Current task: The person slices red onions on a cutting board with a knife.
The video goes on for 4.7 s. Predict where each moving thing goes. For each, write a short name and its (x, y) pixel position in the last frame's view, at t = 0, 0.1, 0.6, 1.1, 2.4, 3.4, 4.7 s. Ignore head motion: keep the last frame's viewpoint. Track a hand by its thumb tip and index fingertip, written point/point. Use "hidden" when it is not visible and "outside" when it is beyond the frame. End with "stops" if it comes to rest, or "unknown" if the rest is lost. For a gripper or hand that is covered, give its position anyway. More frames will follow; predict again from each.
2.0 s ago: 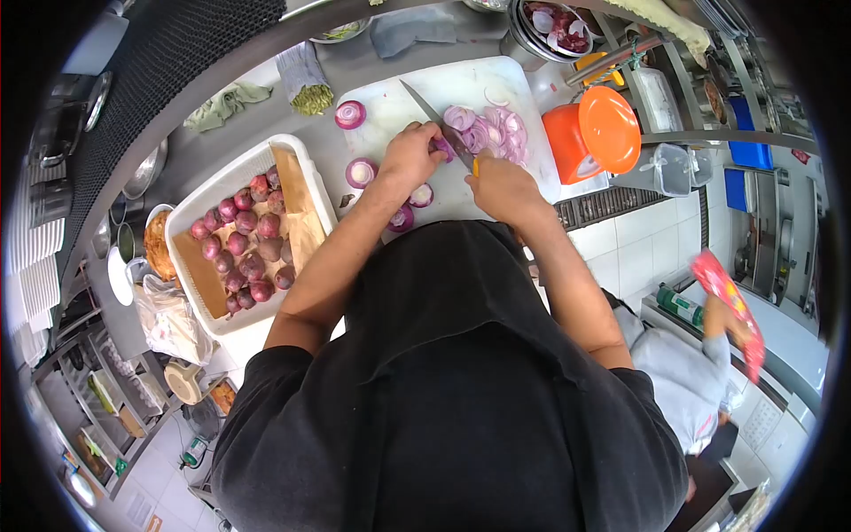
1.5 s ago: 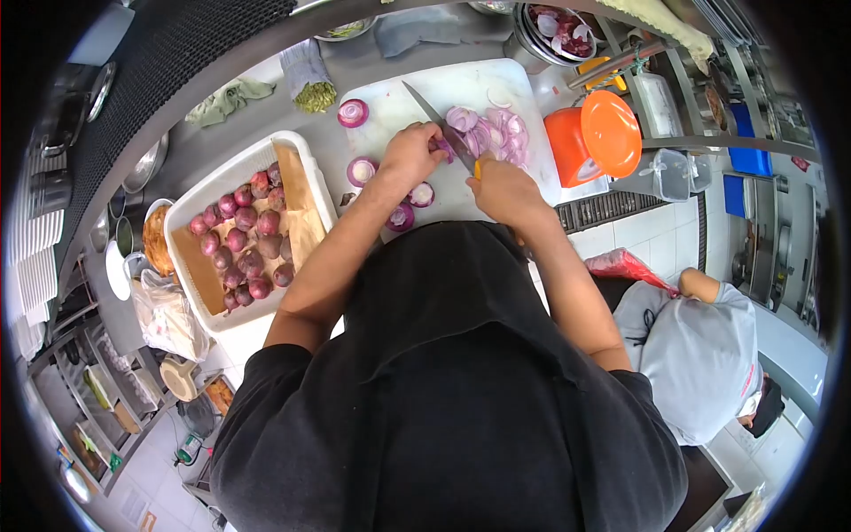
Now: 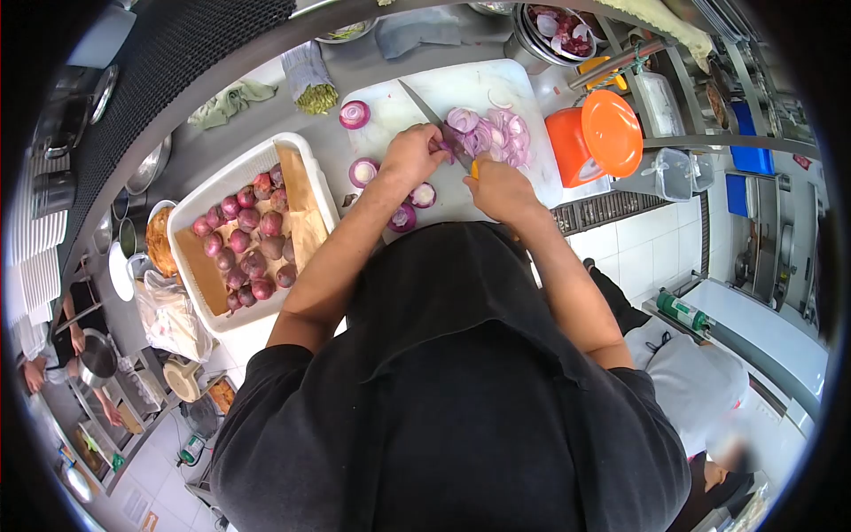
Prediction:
chef's knife with yellow handle: (445, 133) (450, 139) (445, 136) (440, 128) (466, 138) (446, 124) (446, 126)
peeled red onion half: (463, 121) (463, 121) (463, 121) (463, 121) (440, 146) stops
right hand: (467, 181)/(484, 170) (472, 186)/(488, 173) (463, 187)/(481, 176) (460, 178)/(478, 168) (484, 184)/(501, 175) (468, 175)/(482, 167) (468, 173)/(482, 166)

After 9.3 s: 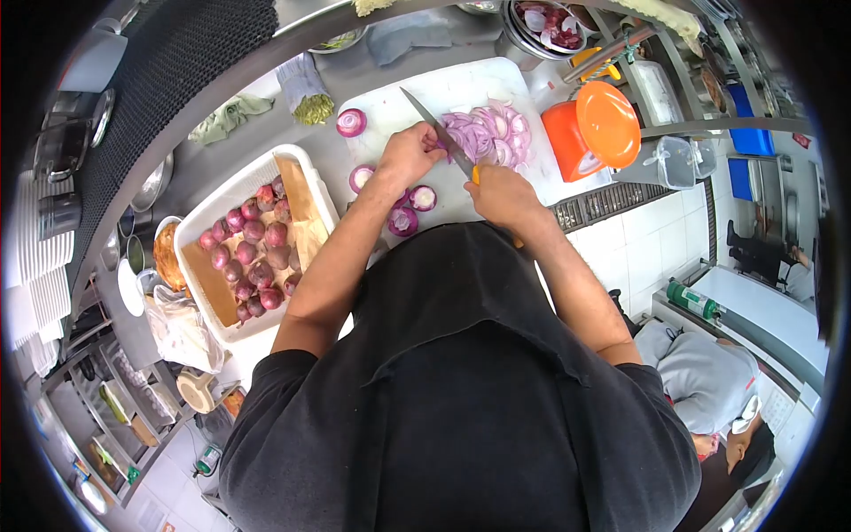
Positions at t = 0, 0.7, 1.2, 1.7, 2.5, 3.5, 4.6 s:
chef's knife with yellow handle: (447, 140) (436, 126) (439, 156) (468, 140) (441, 141) (441, 138) (437, 133)
peeled red onion: (351, 122) (351, 122) (348, 121) (446, 151) (443, 151) (440, 160) (437, 154)
left hand: (444, 155)/(434, 144) (446, 156)/(435, 144) (372, 129)/(360, 104) (455, 166)/(444, 134) (449, 165)/(435, 146) (446, 171)/(436, 140) (439, 164)/(431, 146)
right hand: (470, 186)/(485, 178) (458, 173)/(473, 163) (469, 194)/(485, 182) (489, 188)/(507, 180) (472, 191)/(487, 183) (470, 181)/(486, 169) (464, 176)/(479, 165)

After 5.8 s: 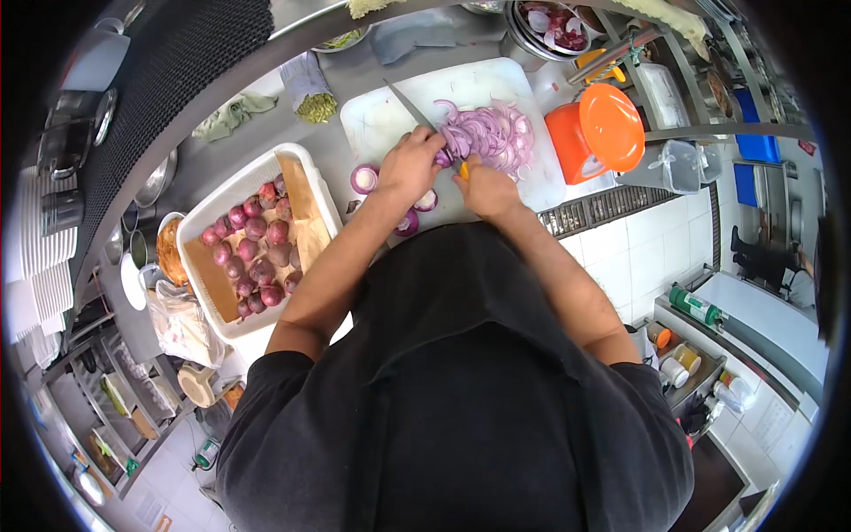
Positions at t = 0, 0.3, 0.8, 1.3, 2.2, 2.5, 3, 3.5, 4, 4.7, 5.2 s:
chef's knife with yellow handle: (433, 130) (443, 140) (446, 141) (440, 141) (434, 137) (442, 144) (441, 142) (430, 133) (437, 176) (442, 178) (467, 143)
peeled red onion half: (456, 140) (456, 140) (456, 140) (456, 140) (456, 140) (456, 140) (456, 140) (456, 140) (467, 141) (459, 142) (437, 156)
left hand: (439, 161)/(438, 143) (435, 162)/(421, 135) (440, 165)/(433, 149) (441, 166)/(434, 149) (441, 161)/(431, 150) (439, 161)/(430, 150) (437, 159)/(430, 148) (436, 161)/(434, 152) (473, 154)/(474, 136) (469, 152)/(454, 126) (441, 170)/(432, 145)
right hand: (457, 179)/(475, 169) (469, 184)/(485, 172) (473, 187)/(489, 174) (467, 187)/(483, 174) (457, 187)/(474, 176) (466, 186)/(483, 176) (467, 184)/(484, 175) (455, 179)/(472, 168) (474, 215)/(486, 202) (474, 212)/(487, 201) (490, 193)/(507, 185)

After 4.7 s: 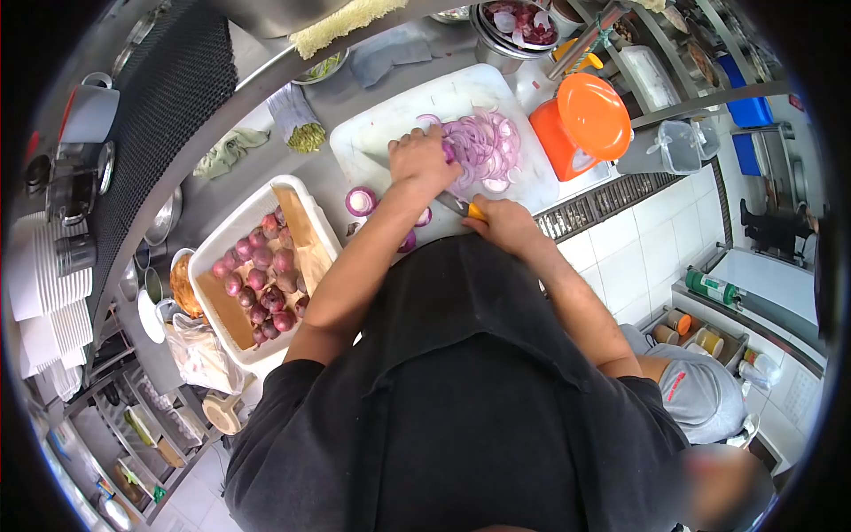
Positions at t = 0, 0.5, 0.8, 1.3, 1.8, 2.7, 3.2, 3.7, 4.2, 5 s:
chef's knife with yellow handle: (432, 192) (451, 154) (429, 152) (427, 150) (429, 150) (423, 150) (432, 152) (430, 150) (420, 145) (437, 160)
peeled red onion half: (443, 154) (424, 171) stops
left hand: (454, 163)/(437, 139) (430, 184)/(418, 161) (434, 183)/(424, 162) (434, 181)/(424, 161) (436, 178)/(424, 157) (437, 179)/(428, 161) (444, 174)/(421, 152) (434, 173)/(427, 162) stops
right hand: (467, 221)/(479, 208) (480, 200)/(496, 190) (464, 193)/(477, 182) (458, 192)/(472, 179) (459, 191)/(473, 176) (452, 194)/(468, 181) (461, 193)/(477, 182) (457, 193)/(473, 180) (450, 188)/(464, 179) (464, 204)/(480, 189)

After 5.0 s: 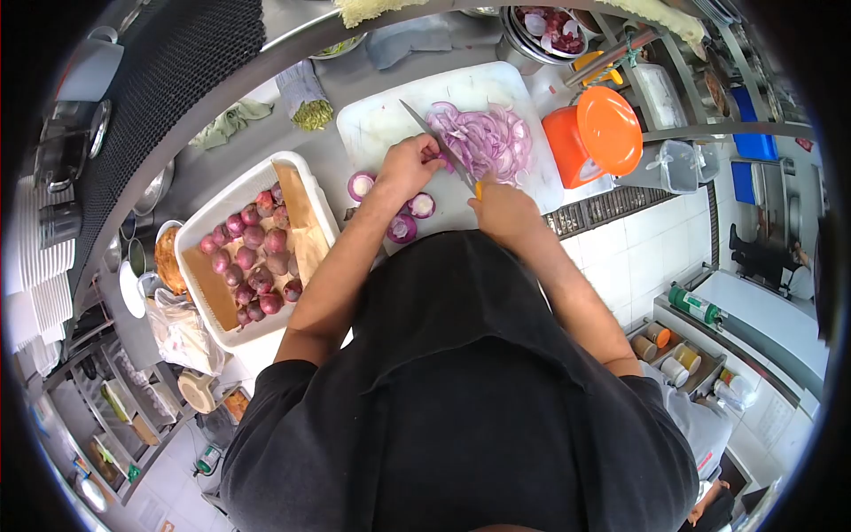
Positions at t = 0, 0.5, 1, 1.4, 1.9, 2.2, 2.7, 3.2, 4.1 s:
chef's knife with yellow handle: (449, 153) (451, 152) (446, 146) (429, 135) (439, 169) (460, 153) (449, 146) (429, 155) (440, 148)
peeled red onion: (422, 205) (422, 205) (422, 205) (422, 205) (422, 205) (423, 203) (433, 165) (430, 165) (439, 165)
left hand: (442, 163)/(435, 154) (441, 161)/(435, 155) (440, 162)/(433, 155) (442, 164)/(435, 155) (411, 207)/(410, 178) (421, 217)/(419, 187) (434, 179)/(419, 156) (431, 178)/(419, 161) (436, 173)/(432, 154)
right hand: (472, 201)/(489, 188) (477, 198)/(492, 184) (471, 192)/(488, 180) (451, 184)/(469, 174) (470, 207)/(486, 198) (486, 197)/(503, 188) (476, 193)/(496, 185) (462, 203)/(479, 192) (466, 193)/(484, 185)

